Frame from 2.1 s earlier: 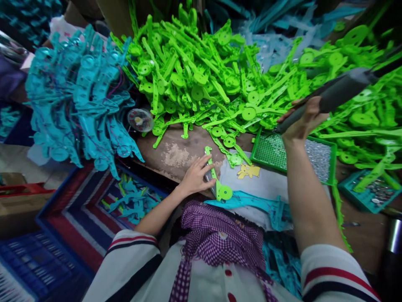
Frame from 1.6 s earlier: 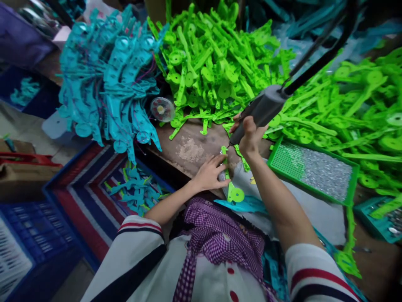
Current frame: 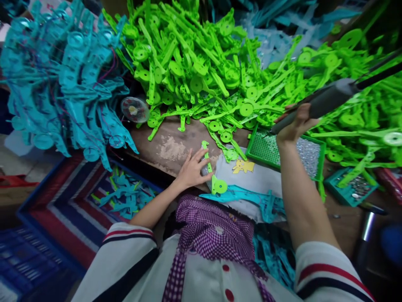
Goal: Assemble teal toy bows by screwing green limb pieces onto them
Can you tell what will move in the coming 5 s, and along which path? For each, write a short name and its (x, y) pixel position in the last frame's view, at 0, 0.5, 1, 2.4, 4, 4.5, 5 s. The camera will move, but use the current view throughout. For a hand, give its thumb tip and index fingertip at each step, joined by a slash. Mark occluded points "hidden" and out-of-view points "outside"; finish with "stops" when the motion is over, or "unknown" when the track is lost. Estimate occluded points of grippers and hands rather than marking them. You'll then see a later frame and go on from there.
grey electric screwdriver: (319, 103) (351, 107) (252, 137) hidden (289, 172) (244, 171) (270, 166)
teal toy bow with green limbs: (268, 205) (268, 204) (243, 195) (262, 203) (274, 205) (266, 206) (267, 204)
left hand: (212, 173)/(211, 162) (212, 174)/(212, 162) (204, 177)/(214, 164) (215, 181)/(221, 172) (224, 179)/(224, 176) (222, 176)/(219, 171) (220, 176)/(217, 175)
right hand: (307, 98)/(292, 109) (356, 99)/(308, 108) (222, 152)/(215, 148) unknown

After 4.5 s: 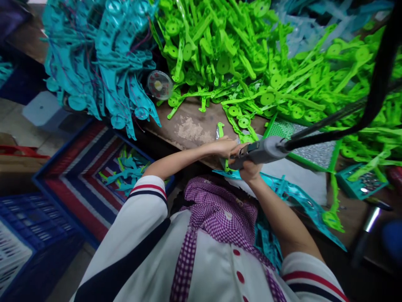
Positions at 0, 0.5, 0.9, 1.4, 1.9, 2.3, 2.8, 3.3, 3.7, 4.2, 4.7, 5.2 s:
grey electric screwdriver: (263, 152) (298, 146) (335, 139) (329, 94) (284, 34) stops
teal toy bow with green limbs: (278, 188) (279, 187) (254, 170) (242, 158) (242, 159) (246, 157) (248, 158) (247, 156) (246, 154) (266, 156) (246, 156) (244, 164)
left hand: (236, 159)/(233, 155) (234, 159)/(231, 159) (218, 148)/(218, 149) (208, 139)/(205, 138) (208, 140)/(201, 138) (211, 140)/(211, 135) (221, 169)/(221, 167) (302, 193)/(297, 193) (291, 158)/(288, 163) (322, 185)/(343, 172) (293, 185)/(285, 185) (283, 164)/(279, 162)

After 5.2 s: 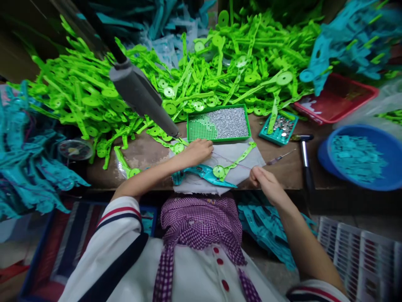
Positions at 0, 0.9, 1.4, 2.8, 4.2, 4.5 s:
teal toy bow with green limbs: (182, 174) (183, 165) (179, 175) (180, 175) (184, 165) (183, 168)
left hand: (211, 155)/(211, 154) (241, 171)/(242, 172) (243, 164)/(243, 168) (242, 160)/(246, 155) (244, 160)/(246, 164) (236, 163)/(241, 162)
right hand: (253, 169)/(255, 183) (241, 173)/(238, 174) (247, 166)/(247, 167) (248, 156)/(248, 158) (245, 154)/(245, 151) (245, 155)/(245, 151)

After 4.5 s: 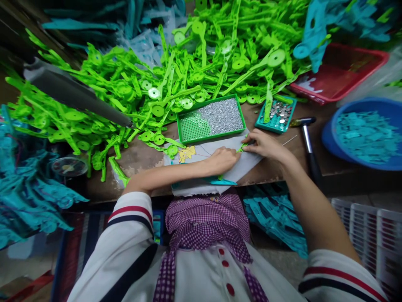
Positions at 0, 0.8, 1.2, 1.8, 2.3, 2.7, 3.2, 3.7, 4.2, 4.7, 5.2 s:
teal toy bow with green limbs: (179, 170) (176, 177) (177, 180) (175, 180) (176, 181) (176, 181) (176, 181) (176, 183) (176, 170) stops
left hand: (234, 158)/(239, 156) (227, 159)/(228, 159) (232, 163)/(228, 162) (231, 163)/(231, 160) (231, 163)/(231, 159) (231, 162)/(239, 157) (231, 162)/(239, 157) (231, 163)/(234, 152) (224, 164)/(226, 165) (219, 171)/(223, 170) (214, 167)/(218, 168)
right hand: (242, 148)/(242, 144) (241, 148)/(242, 144) (241, 148)/(242, 144) (240, 148)/(242, 144) (241, 152)/(241, 142) (241, 152)/(241, 143) (244, 161)/(238, 155) (236, 161)/(238, 156) (234, 156)/(240, 159) stops

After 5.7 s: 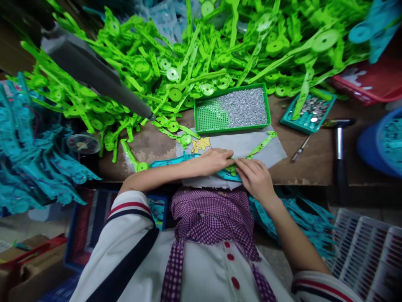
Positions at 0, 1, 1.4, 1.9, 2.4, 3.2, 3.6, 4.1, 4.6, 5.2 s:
teal toy bow with green limbs: (187, 159) (184, 158) (186, 171) (185, 172) (185, 171) (186, 170) (185, 171) (187, 163) stops
left hand: (227, 163)/(231, 163) (215, 162)/(219, 165) (212, 159)/(216, 163) (208, 158)/(216, 163) (209, 159)/(216, 163) (207, 159)/(216, 166) (210, 157)/(217, 161) (196, 182)/(208, 181) (230, 165)/(240, 163) (235, 155)/(238, 153)
right hand: (239, 170)/(233, 162) (238, 170)/(233, 165) (225, 170)/(221, 163) (223, 170)/(218, 164) (224, 169)/(219, 166) (224, 170)/(218, 166) (212, 142)/(201, 134) (259, 164)/(255, 155) (251, 169)/(242, 158) (244, 163)/(244, 160)

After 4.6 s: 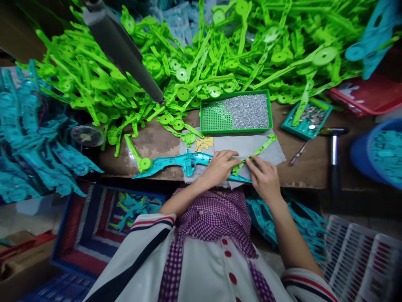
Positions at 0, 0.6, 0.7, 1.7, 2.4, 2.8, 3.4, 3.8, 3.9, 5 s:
clear plastic limb cover: hidden hidden hidden hidden hidden hidden hidden (238, 12) outside (263, 157)
left hand: (231, 165)/(242, 163) (237, 155)/(239, 154) (240, 156)/(243, 155) (239, 162)/(247, 156) (244, 164)/(252, 155) (245, 161)/(246, 157) (246, 166)/(252, 156) (246, 166)/(252, 156) (246, 166)/(252, 156) (241, 163)/(250, 155)
right hand: (251, 170)/(243, 158) (245, 163)/(245, 161) (245, 163)/(245, 161) (264, 161)/(260, 156) (261, 148)/(259, 142) (211, 121)/(211, 120) (245, 36)/(244, 40) (240, 35)/(245, 34) (233, 20)/(240, 20) (254, 165)/(261, 165)

